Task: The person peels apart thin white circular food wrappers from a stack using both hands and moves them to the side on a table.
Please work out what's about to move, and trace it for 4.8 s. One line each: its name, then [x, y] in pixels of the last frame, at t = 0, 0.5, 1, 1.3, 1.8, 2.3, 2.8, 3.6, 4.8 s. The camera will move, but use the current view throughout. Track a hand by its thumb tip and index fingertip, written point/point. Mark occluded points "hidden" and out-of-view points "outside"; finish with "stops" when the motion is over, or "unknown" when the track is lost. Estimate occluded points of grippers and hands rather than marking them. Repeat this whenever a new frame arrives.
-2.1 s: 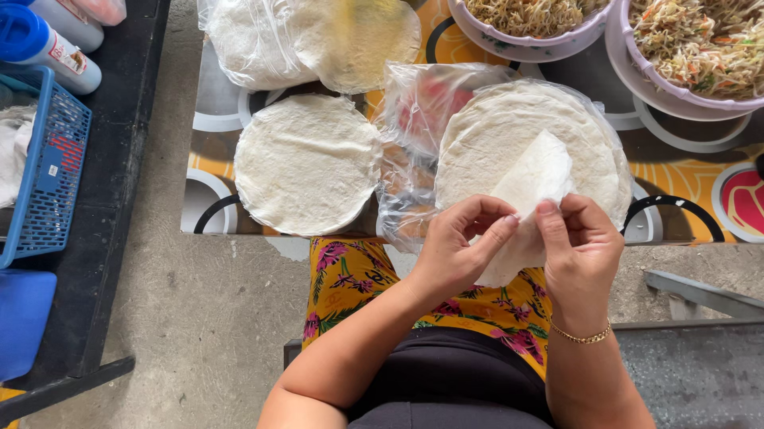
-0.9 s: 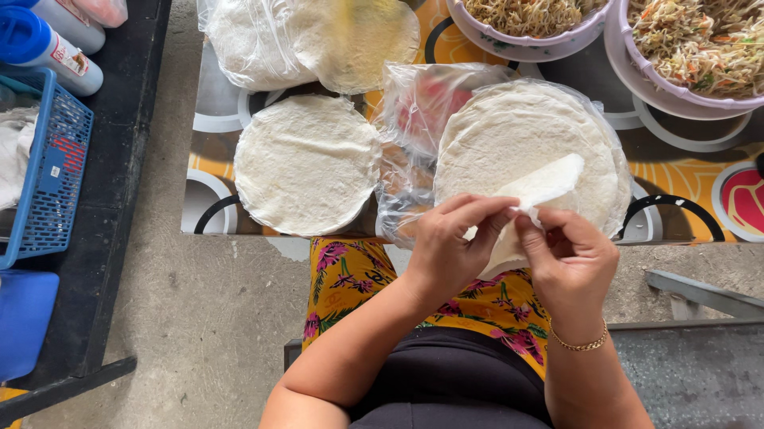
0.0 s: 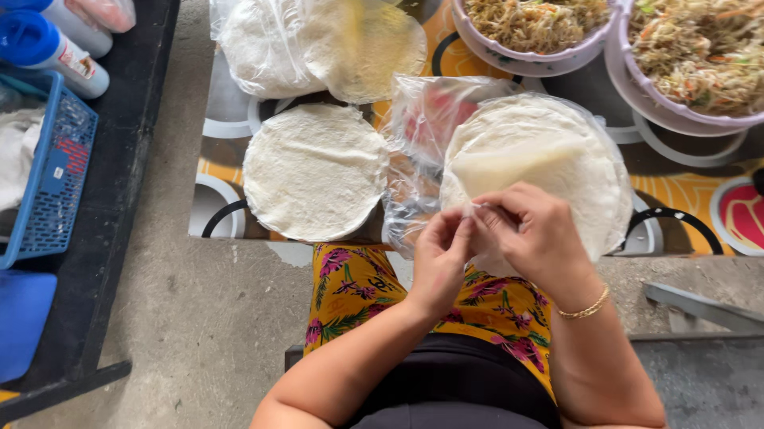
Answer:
thin white round wrapper: [513, 179] [470, 214] [479, 215] [474, 205] [476, 215] [487, 222] [484, 225] [482, 218] [489, 221]
left hand: [471, 221]/[477, 214] [459, 213]/[455, 197] [454, 214]/[456, 204] [470, 216]/[456, 185] [461, 198]/[461, 181] [460, 197]/[465, 189] [458, 174]/[456, 178] [442, 182]/[448, 183] [485, 185]/[469, 165]
right hand: [484, 209]/[478, 196] [472, 209]/[471, 199] [488, 204]/[488, 191] [477, 214]/[476, 195] [489, 217]/[488, 199] [502, 201]/[502, 193] [505, 193]/[505, 190] [507, 180]/[501, 180] [501, 173]/[502, 174]

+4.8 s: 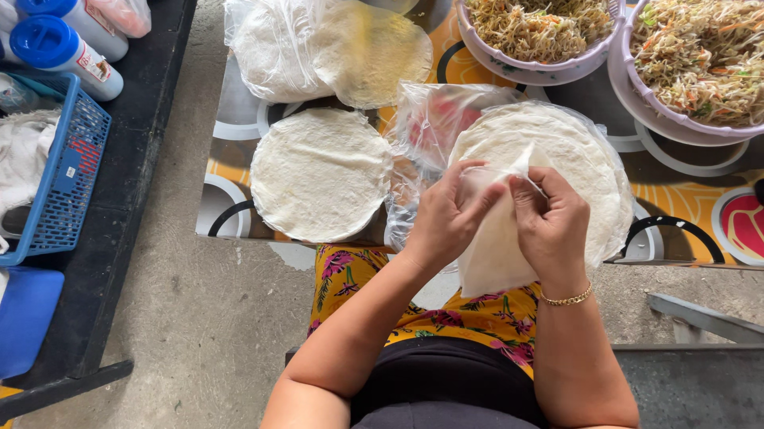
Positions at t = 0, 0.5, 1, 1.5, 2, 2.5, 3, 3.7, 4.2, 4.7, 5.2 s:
thin white round wrapper: [499, 226] [509, 234] [509, 241] [517, 232] [516, 242] [518, 238] [519, 230] [575, 186] [525, 221] [496, 226] [492, 236]
left hand: [496, 191]/[481, 170] [504, 199]/[494, 184] [502, 211]/[509, 188] [515, 217]/[514, 181] [520, 195]/[520, 180] [508, 189]/[505, 184] [502, 197]/[502, 197] [474, 206]/[474, 177] [459, 227]/[460, 194] [463, 243]/[467, 213] [464, 211]/[468, 208]
right hand: [513, 180]/[514, 181] [523, 194]/[536, 185] [517, 213]/[533, 194] [537, 203]/[538, 196] [526, 207]/[535, 206] [538, 198]/[545, 188] [547, 205]/[553, 190] [654, 196]/[658, 183] [466, 228]/[462, 194] [519, 187]/[518, 180] [479, 215]/[481, 194]

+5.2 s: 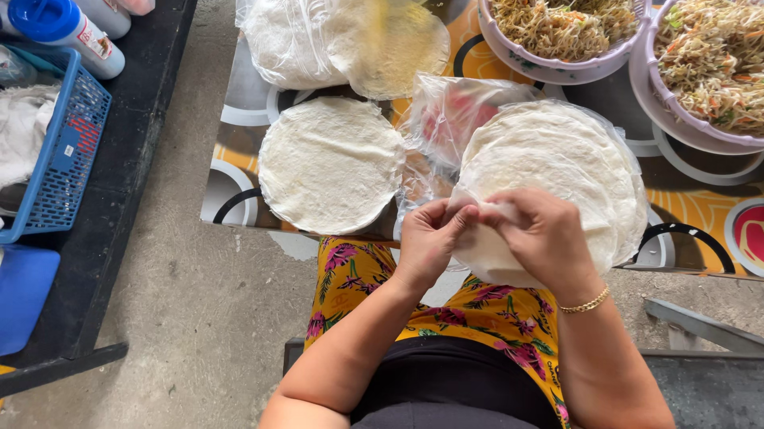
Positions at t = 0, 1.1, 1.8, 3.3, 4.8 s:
thin white round wrapper: [501, 236] [507, 226] [510, 233] [526, 228] [509, 231]
left hand: [473, 210]/[477, 206] [485, 210]/[481, 193] [485, 222]/[496, 200] [502, 225]/[510, 222] [501, 233]/[492, 216]
right hand: [490, 215]/[493, 193] [507, 202]/[508, 194] [507, 217]/[520, 200] [518, 219]/[531, 202] [500, 249]/[523, 221]

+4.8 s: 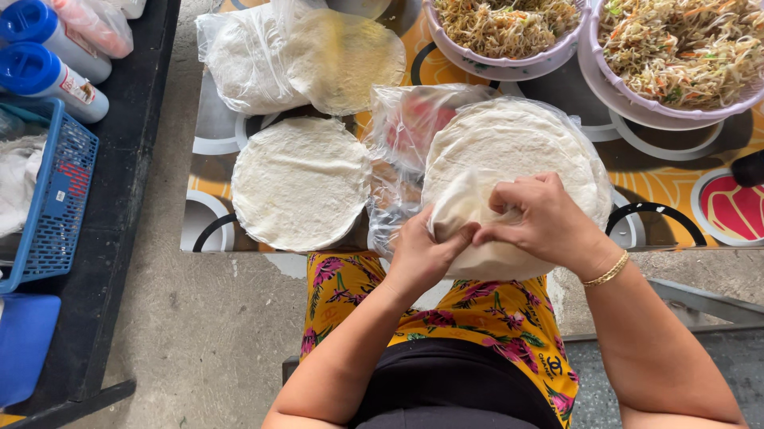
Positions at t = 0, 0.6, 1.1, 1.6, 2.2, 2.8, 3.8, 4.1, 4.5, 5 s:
thin white round wrapper: [483, 224] [493, 229] [496, 228] [497, 227] [498, 224] [501, 226] [499, 227] [502, 227] [511, 232] [510, 226]
left hand: [475, 227]/[466, 211] [479, 206]/[469, 196] [492, 210]/[472, 203] [482, 207]/[483, 174] [484, 204]/[479, 187] [480, 199]/[476, 178] [477, 201]/[479, 193] [490, 203]/[490, 193] [502, 214]/[483, 204] [496, 203]/[496, 189]
right hand: [476, 243]/[497, 213] [494, 198]/[486, 183] [492, 204]/[505, 191] [503, 201]/[509, 180] [508, 197]/[487, 173] [500, 202]/[490, 172] [520, 185]/[517, 177] [486, 224]/[520, 189] [529, 202]/[525, 189] [501, 212]/[523, 196]

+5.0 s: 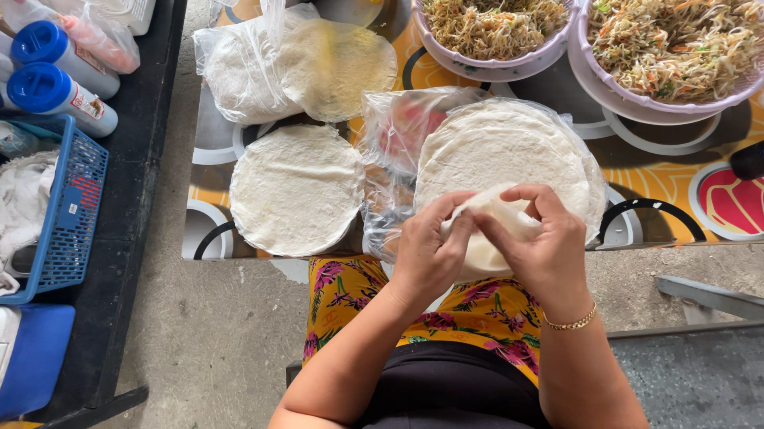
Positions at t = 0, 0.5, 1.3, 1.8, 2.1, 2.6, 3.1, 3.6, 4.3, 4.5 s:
thin white round wrapper: [489, 232] [499, 233] [576, 216] [599, 235] [471, 232] [324, 181] [284, 187] stops
thin white round wrapper: hidden hidden [487, 224] [458, 193] [458, 193] [458, 193] [458, 193] [458, 193] [458, 193] [450, 197]
left hand: [475, 210]/[476, 196] [474, 206]/[466, 207] [465, 171]/[451, 163] [533, 187]/[530, 134] [457, 215]/[462, 207] [289, 153]/[270, 112] [270, 226]/[272, 206] [278, 245]/[275, 227] [349, 201]/[326, 159] [354, 203]/[324, 158]
right hand: [483, 218]/[505, 202] [520, 200]/[532, 197] [619, 190]/[622, 203] [642, 206]/[621, 205] [511, 207]/[501, 201] [363, 135]/[361, 125] [327, 220]/[320, 216] [355, 188]/[349, 181] [350, 168]/[353, 152] [432, 177]/[437, 164]

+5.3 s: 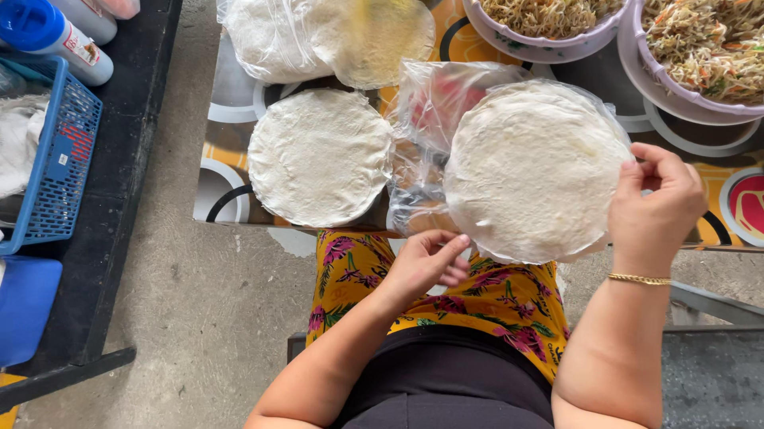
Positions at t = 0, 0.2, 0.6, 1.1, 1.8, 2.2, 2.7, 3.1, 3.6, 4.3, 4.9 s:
thin white round wrapper: [537, 176] [529, 173] [533, 173] [526, 176] [520, 189] [522, 193] [517, 192] [517, 197] [528, 203] [561, 185] [529, 181]
left hand: [466, 241]/[468, 247] [466, 232]/[461, 224] [466, 230]/[466, 229] [444, 233]/[450, 224] [436, 216]/[441, 209] [459, 244]/[471, 239] [462, 243]/[472, 240] [445, 222]/[467, 238] [441, 209]/[466, 213] [461, 239]/[465, 205] [469, 241]/[454, 202]
right hand: [626, 168]/[631, 157] [580, 188]/[596, 178] [484, 231]/[484, 215] [490, 258]/[488, 249] [490, 244]/[493, 235] [479, 247]/[486, 230] [480, 240]/[482, 234] [494, 227]/[499, 217] [581, 201]/[601, 192] [670, 146]/[669, 157] [487, 240]/[487, 228]

